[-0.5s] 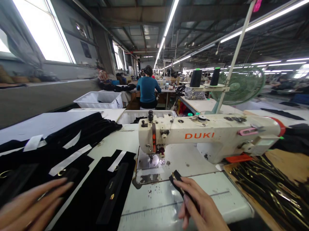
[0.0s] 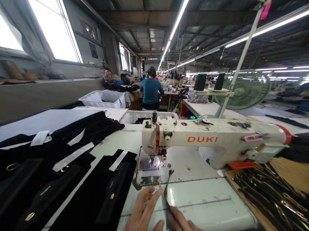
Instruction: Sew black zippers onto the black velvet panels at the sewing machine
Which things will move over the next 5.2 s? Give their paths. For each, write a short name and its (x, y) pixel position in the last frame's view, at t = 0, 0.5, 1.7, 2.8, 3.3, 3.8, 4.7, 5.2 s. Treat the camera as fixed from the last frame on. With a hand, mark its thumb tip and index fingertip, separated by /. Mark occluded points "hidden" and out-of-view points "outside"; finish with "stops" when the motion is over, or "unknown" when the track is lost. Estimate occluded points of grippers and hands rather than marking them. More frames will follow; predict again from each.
black velvet panel with white strip and gold ring: (104, 194) (104, 194) (105, 184) hidden hidden (131, 176) (131, 177) (133, 174)
black zipper with gold teeth: (171, 202) (156, 205) (158, 190) (155, 182) (154, 180) (154, 180) (155, 183) (156, 178)

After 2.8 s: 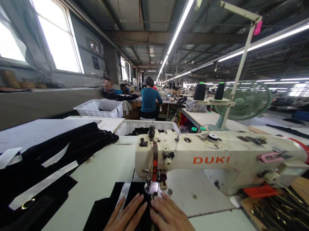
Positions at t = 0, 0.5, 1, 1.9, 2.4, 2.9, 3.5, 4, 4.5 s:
black velvet panel with white strip and gold ring: hidden hidden (121, 210) (121, 213) (123, 208) (121, 209) (116, 216) outside outside
black zipper with gold teeth: (153, 223) (151, 218) (151, 218) (153, 222) (154, 215) (154, 216) (153, 222) outside outside
right hand: (153, 223)/(150, 212) (154, 214)/(150, 211) (155, 214)/(151, 210) (151, 214)/(149, 198) (151, 207)/(149, 192) (152, 206)/(149, 191) (158, 203)/(150, 190) outside outside

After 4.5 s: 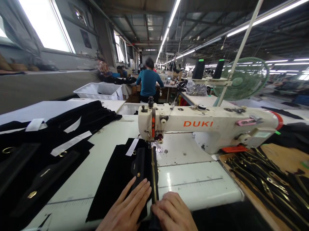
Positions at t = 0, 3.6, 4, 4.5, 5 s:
black velvet panel with white strip and gold ring: (121, 181) (126, 161) (125, 156) (126, 152) (127, 147)
black zipper with gold teeth: (154, 187) (154, 163) (153, 162) (153, 155) (151, 157)
left hand: (128, 211)/(152, 192) (147, 179)/(156, 173) (146, 173)/(155, 169) unknown
right hand: (158, 210)/(151, 208) (157, 144)/(156, 141) (157, 157)/(149, 150) (155, 155)/(151, 153) (155, 161)/(149, 159)

